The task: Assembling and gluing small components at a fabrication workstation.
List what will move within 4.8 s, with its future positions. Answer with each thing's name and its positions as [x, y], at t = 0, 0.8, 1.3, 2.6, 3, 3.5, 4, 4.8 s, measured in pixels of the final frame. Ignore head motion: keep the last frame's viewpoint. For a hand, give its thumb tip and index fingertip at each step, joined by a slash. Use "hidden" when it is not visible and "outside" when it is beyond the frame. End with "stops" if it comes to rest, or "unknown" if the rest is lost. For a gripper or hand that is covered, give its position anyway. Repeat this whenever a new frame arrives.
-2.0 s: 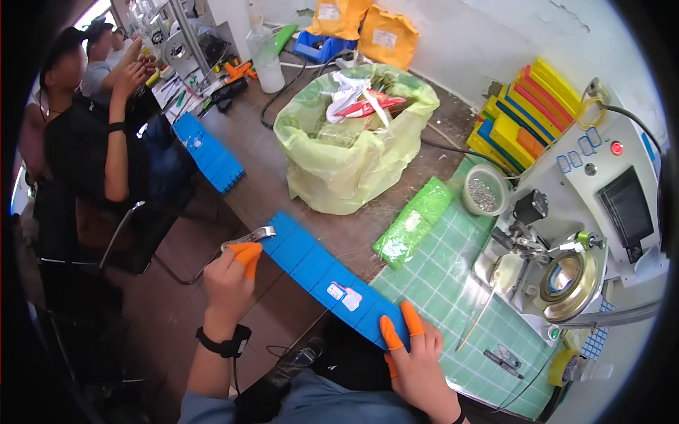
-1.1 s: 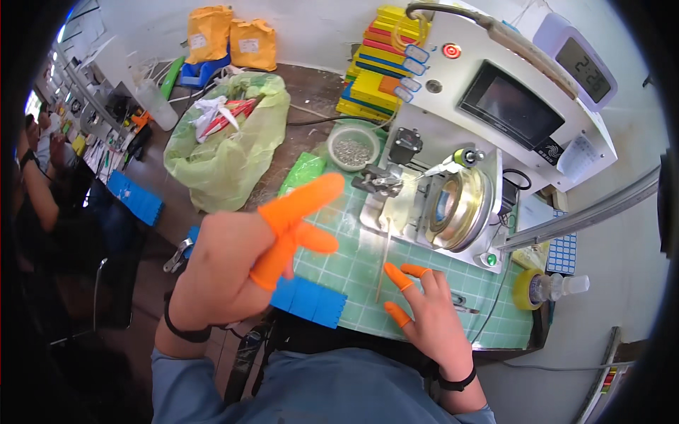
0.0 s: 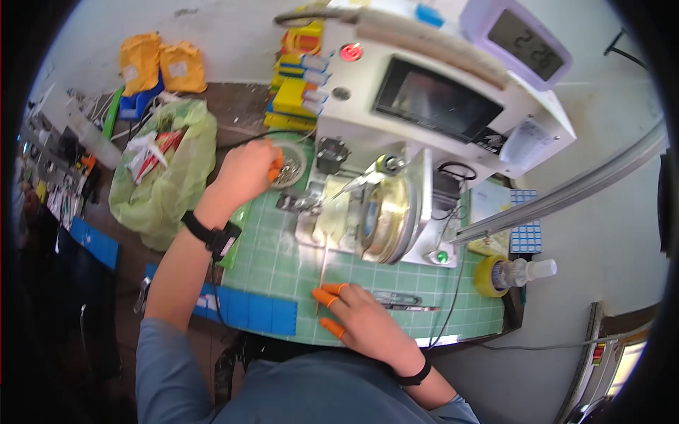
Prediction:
left hand: [271, 173]/[273, 168] [274, 174]/[278, 164] [274, 176]/[281, 167] [276, 169]/[276, 163] [275, 167]/[273, 162] [293, 345]/[275, 334] [305, 348]/[298, 337] [300, 212]/[304, 204]
right hand: [328, 323]/[320, 293] [331, 320]/[338, 311] [331, 321]/[331, 308] [345, 322]/[344, 308] [349, 325]/[353, 314] [300, 346]/[292, 325] [313, 350]/[313, 338] [341, 250]/[326, 234]

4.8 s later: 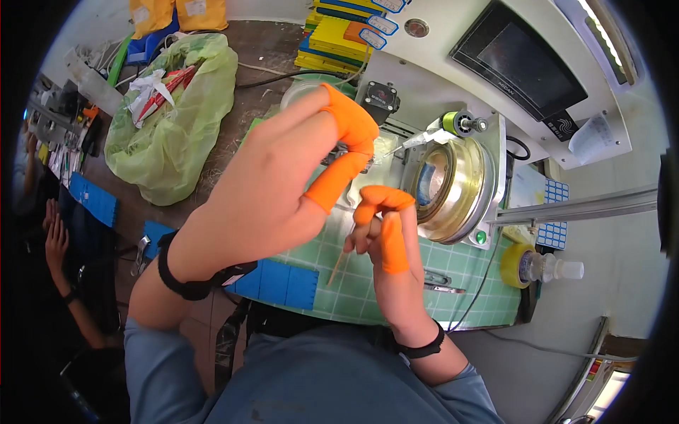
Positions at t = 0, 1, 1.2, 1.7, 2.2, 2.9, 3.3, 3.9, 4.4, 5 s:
left hand: [343, 163]/[352, 152] [345, 163]/[353, 146] [344, 168]/[352, 144] [337, 189]/[349, 166] [337, 193]/[358, 176] [339, 183]/[357, 171] [291, 195]/[305, 168] outside unknown
right hand: [389, 216]/[366, 194] [377, 170]/[381, 159] [373, 171]/[380, 161] [374, 170]/[378, 163] [371, 173]/[378, 167] [373, 186]/[382, 173] [304, 291]/[303, 257] [317, 318]/[310, 286] [395, 344]/[398, 323] [620, 266]/[637, 253]

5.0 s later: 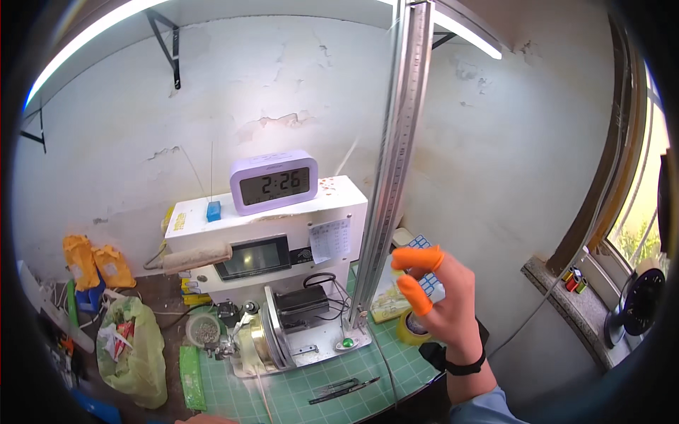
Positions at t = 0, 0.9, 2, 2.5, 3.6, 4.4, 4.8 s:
left hand: outside outside outside/[278, 405] [196, 398]/[188, 375] [195, 359]/[197, 345] [202, 360]/[201, 349] [188, 360]/[185, 349]
right hand: [393, 283]/[399, 259] [441, 216]/[441, 206] outside [319, 336]/[317, 330] [323, 327]/[321, 318] [368, 319]/[365, 311] [382, 313]/[380, 305]

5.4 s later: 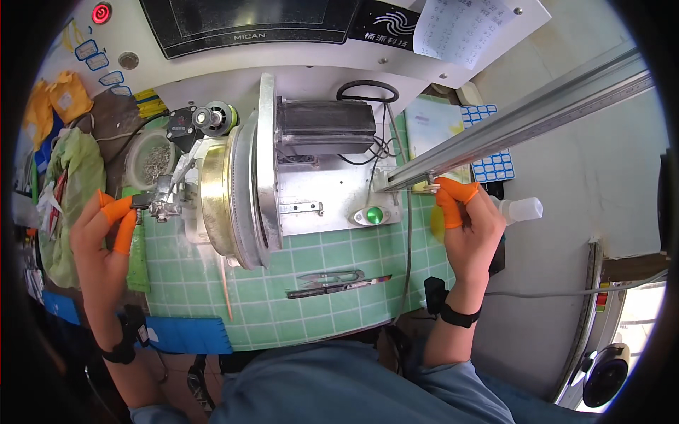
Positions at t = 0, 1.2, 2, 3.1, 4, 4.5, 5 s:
left hand: [129, 220]/[125, 205] [124, 227]/[121, 210] [151, 199]/[170, 189] [169, 133]/[227, 101] [169, 267]/[168, 253] [131, 188]/[134, 167] [172, 180]/[175, 160]
right hand: [440, 196]/[445, 183] [440, 215]/[443, 199] [206, 320]/[183, 292] [203, 191]/[203, 184] [211, 208]/[209, 198] [205, 181]/[206, 177] [210, 186]/[212, 178]

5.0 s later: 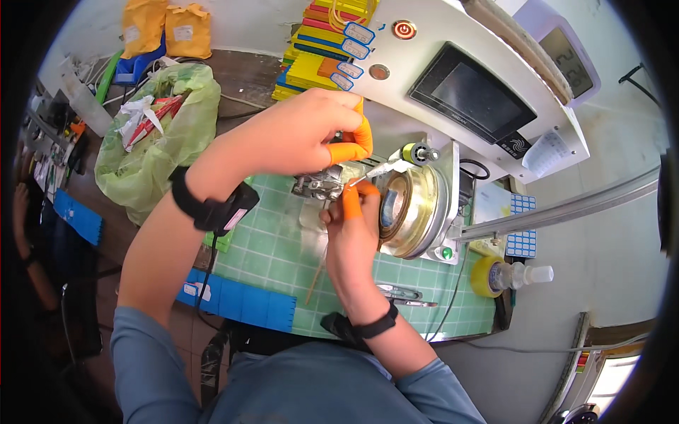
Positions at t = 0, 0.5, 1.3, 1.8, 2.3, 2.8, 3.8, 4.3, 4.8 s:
thin wooden glue stick: [316, 276] [316, 276] [355, 234] [364, 233] [331, 263] stops
left hand: [356, 172]/[364, 159] [326, 291]/[332, 280] [322, 272]/[327, 264] [321, 271]/[324, 262] [321, 268]/[325, 259] [296, 218]/[306, 211] [272, 155]/[282, 151] [272, 159]/[283, 153] [275, 160]/[287, 155]
right hand: [352, 188]/[352, 182] [340, 301]/[329, 281] [356, 283]/[358, 245] [374, 308]/[375, 270] [363, 312]/[375, 270] [477, 290]/[477, 262] [493, 314]/[491, 313] [491, 316]/[486, 329] [493, 317]/[489, 328]

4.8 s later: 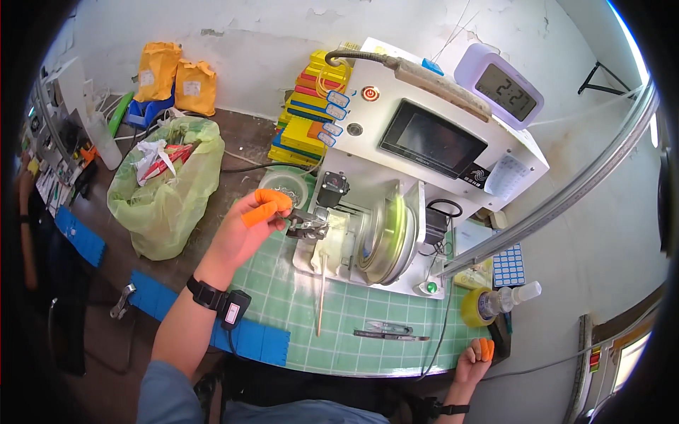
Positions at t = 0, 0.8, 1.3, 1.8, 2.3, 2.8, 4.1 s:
left hand: [269, 206]/[280, 203] [288, 203]/[299, 199] [281, 204]/[293, 201] [265, 209]/[274, 206] [254, 202]/[261, 195] [248, 201]/[254, 192] [270, 206]/[276, 202]
right hand: [490, 345]/[488, 356] [494, 339]/[492, 354] [490, 334]/[488, 340] [484, 343]/[483, 352] [480, 341]/[483, 343] [491, 336]/[485, 322] [497, 335]/[486, 350]

